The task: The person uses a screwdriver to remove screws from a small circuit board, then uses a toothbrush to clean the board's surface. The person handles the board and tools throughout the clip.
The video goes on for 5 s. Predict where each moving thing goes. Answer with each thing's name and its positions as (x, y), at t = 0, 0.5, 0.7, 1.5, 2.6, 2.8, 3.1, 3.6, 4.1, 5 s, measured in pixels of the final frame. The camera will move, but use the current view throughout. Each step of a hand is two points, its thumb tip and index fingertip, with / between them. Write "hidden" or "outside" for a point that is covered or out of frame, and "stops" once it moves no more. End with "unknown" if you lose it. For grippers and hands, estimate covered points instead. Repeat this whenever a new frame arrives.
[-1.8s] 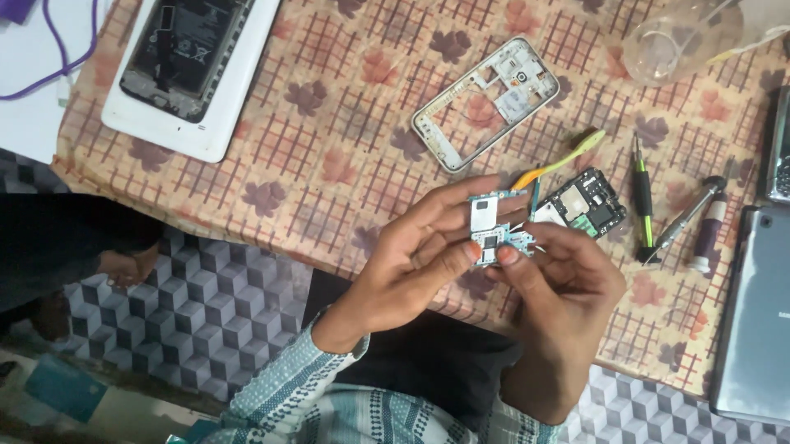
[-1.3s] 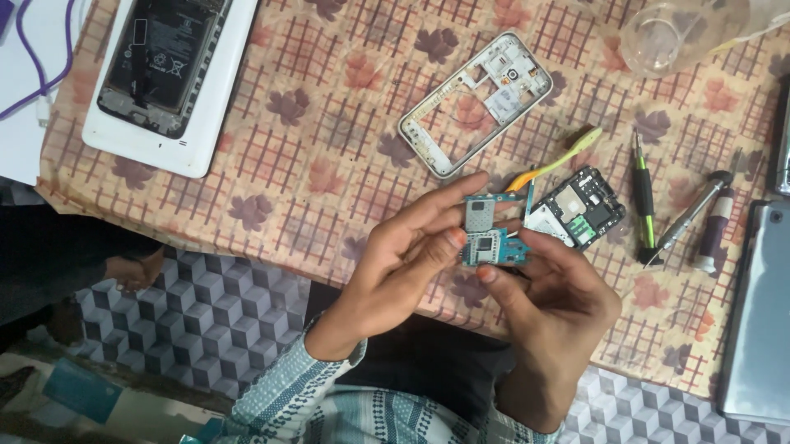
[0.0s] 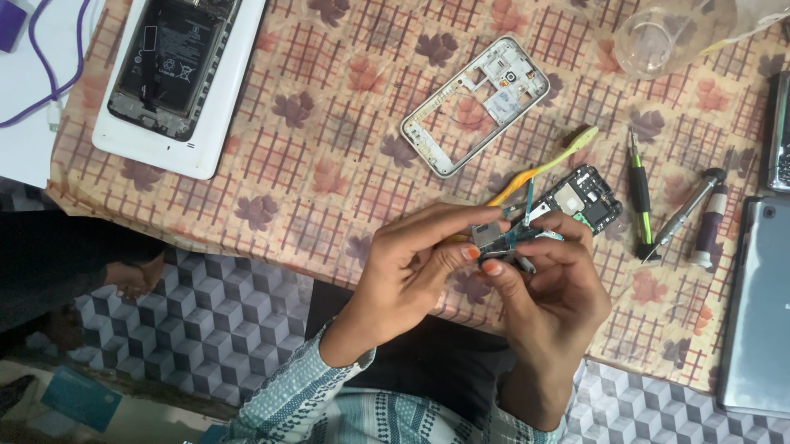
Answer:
blue circuit board with metal shields: (499, 239) (499, 237) (497, 231) (499, 242) (499, 245) (494, 237) (488, 238) (486, 238) (491, 256) (502, 258)
left hand: (474, 246)/(494, 208) (478, 260)/(498, 202) (480, 255)/(495, 202) (478, 258)/(497, 207) (489, 269)/(504, 216) (481, 257)/(500, 209) (473, 252)/(480, 201) (472, 252)/(477, 194) (473, 277)/(491, 215) (483, 264)/(491, 206)
right hand: (489, 262)/(512, 240) (495, 256)/(521, 232) (493, 253)/(518, 233) (506, 260)/(522, 243) (507, 252)/(521, 239) (503, 251)/(518, 241) (504, 249)/(521, 246) (505, 256)/(543, 227) (504, 268)/(519, 246) (516, 265)/(539, 229)

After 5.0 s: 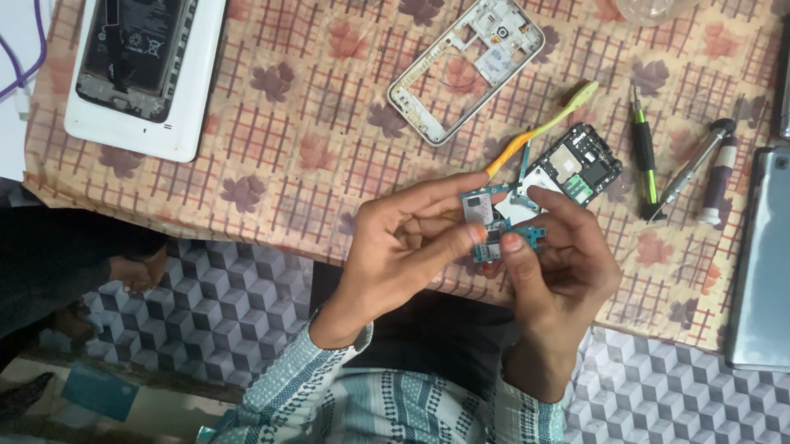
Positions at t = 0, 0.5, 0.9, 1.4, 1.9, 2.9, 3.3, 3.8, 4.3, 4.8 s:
blue circuit board with metal shields: (494, 227) (497, 240) (443, 191) hidden hidden hidden (441, 240) (486, 200) (528, 202) (535, 212)
yellow and orange toothbrush: (530, 136) (530, 136) (530, 136) (530, 136) (530, 136) (530, 136) (530, 136) (502, 129) stops
left hand: (474, 234)/(480, 173) (477, 270)/(496, 204) (419, 183)/(412, 150) (328, 285)/(295, 304) (300, 390)/(285, 391) (312, 342)/(288, 339) (424, 191)/(431, 212) (432, 172)/(485, 162) (502, 209)/(503, 175) (499, 202)/(510, 175)
right hand: (509, 233)/(532, 194) (513, 259)/(539, 214) (606, 264)/(605, 252) (540, 386)/(532, 381) (489, 381)/(487, 382) (479, 385)/(481, 391) (508, 346)/(516, 328) (497, 216)/(528, 189) (543, 221)/(574, 216) (553, 232)/(565, 219)

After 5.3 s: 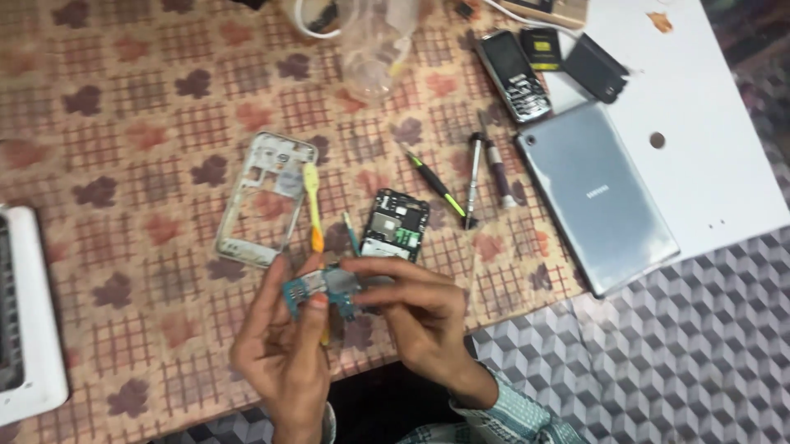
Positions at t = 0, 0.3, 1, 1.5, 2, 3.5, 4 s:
blue circuit board with metal shields: (323, 290) (320, 308) (341, 289) (350, 294) (351, 289) (360, 297) (301, 339)
left hand: (317, 303)/(283, 260) (319, 313)/(300, 285) (313, 298)/(305, 260) (329, 311)/(316, 290) (326, 311)/(313, 290) (345, 339)/(322, 294) (295, 322)/(297, 286)
right hand: (379, 296)/(356, 294) (353, 310)/(349, 276) (366, 293)/(379, 257) (359, 296)/(362, 274) (361, 296)/(365, 267) (386, 291)/(379, 270) (403, 245)/(400, 241)

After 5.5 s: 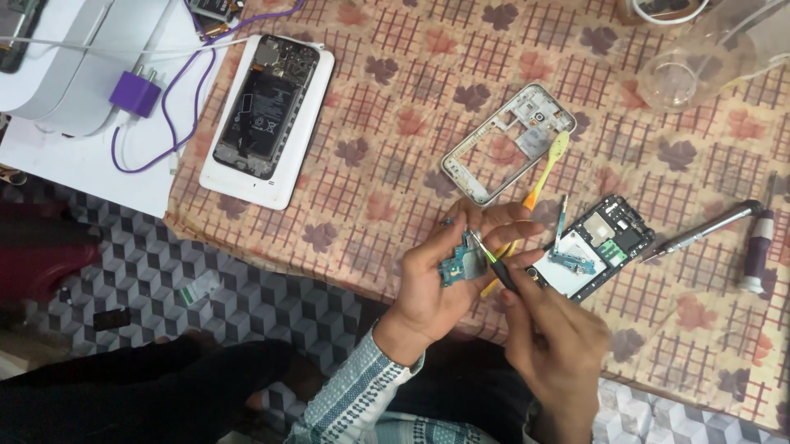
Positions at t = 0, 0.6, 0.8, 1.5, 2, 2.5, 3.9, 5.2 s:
blue circuit board with metal shields: (463, 259) (461, 252) (463, 235) (498, 266) (444, 274) (469, 249) (527, 253) (543, 275)
black and green tweezers: (499, 268) (482, 269) (486, 269) (555, 289) (497, 284) (489, 273) (567, 277) (585, 241)
left hand: (453, 212)/(480, 228) (425, 212)/(497, 213) (480, 253)/(502, 194) (487, 300)/(548, 245) (432, 225)/(450, 256) (483, 299)/(513, 198) (531, 269)/(528, 241) (531, 292)/(537, 261)
right hand: (507, 291)/(515, 267) (485, 288)/(498, 259) (493, 293)/(498, 261) (569, 306)/(554, 276) (495, 294)/(502, 265) (490, 296)/(521, 268) (584, 294)/(555, 266) (582, 251)/(617, 252)

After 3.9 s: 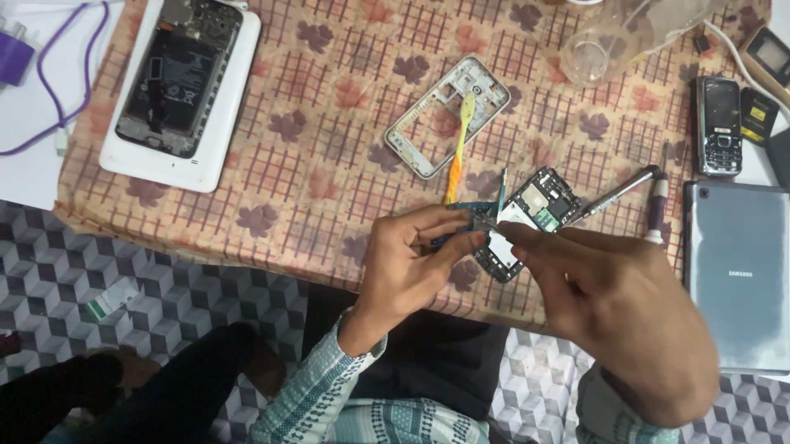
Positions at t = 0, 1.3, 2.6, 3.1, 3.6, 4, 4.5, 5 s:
blue circuit board with metal shields: (473, 222) (488, 242) (486, 233) (484, 239) (477, 237) (485, 237) (494, 243) (471, 246)
black and green tweezers: (512, 241) (524, 208) (535, 231) (528, 230) (520, 255) (534, 247) (539, 240) (523, 243)
left hand: (477, 237)/(473, 211) (479, 259)/(481, 230) (476, 253)/(479, 224) (475, 257)/(476, 230) (479, 256)/(482, 227) (476, 253)/(480, 229) (480, 259)/(484, 237) (481, 249)/(482, 219)
right hand: (528, 255)/(502, 231) (523, 217)/(551, 216) (519, 226)/(549, 230) (517, 226)/(554, 225) (499, 235)/(536, 240) (517, 244)/(556, 221) (525, 238)/(573, 224) (519, 243)/(554, 263)

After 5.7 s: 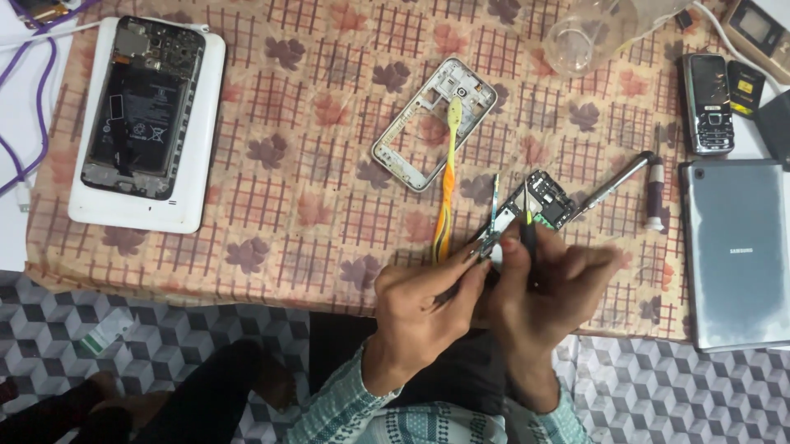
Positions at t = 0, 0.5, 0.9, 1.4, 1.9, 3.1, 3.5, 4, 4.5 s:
blue circuit board with metal shields: (469, 261) (480, 251) (480, 255) (467, 258) (453, 259) (414, 245) (455, 243) (501, 242) (326, 168)
black and green tweezers: (528, 234) (548, 235) (642, 162) (627, 207) (571, 246) (618, 252) (615, 260) (618, 261) (611, 258)
left hand: (478, 262)/(477, 233) (479, 269)/(481, 244) (479, 266)/(477, 241) (466, 261)/(467, 252) (450, 253)/(444, 255) (434, 260)/(432, 231) (495, 248)/(522, 223) (522, 246)/(521, 215) (335, 197)/(321, 141)
right hand: (504, 254)/(546, 274) (532, 251)/(605, 235) (618, 187)/(626, 169) (608, 201)/(607, 189) (554, 247)/(586, 217) (569, 255)/(595, 236) (571, 258)/(591, 242) (571, 260)/(589, 252) (568, 261)/(586, 253)

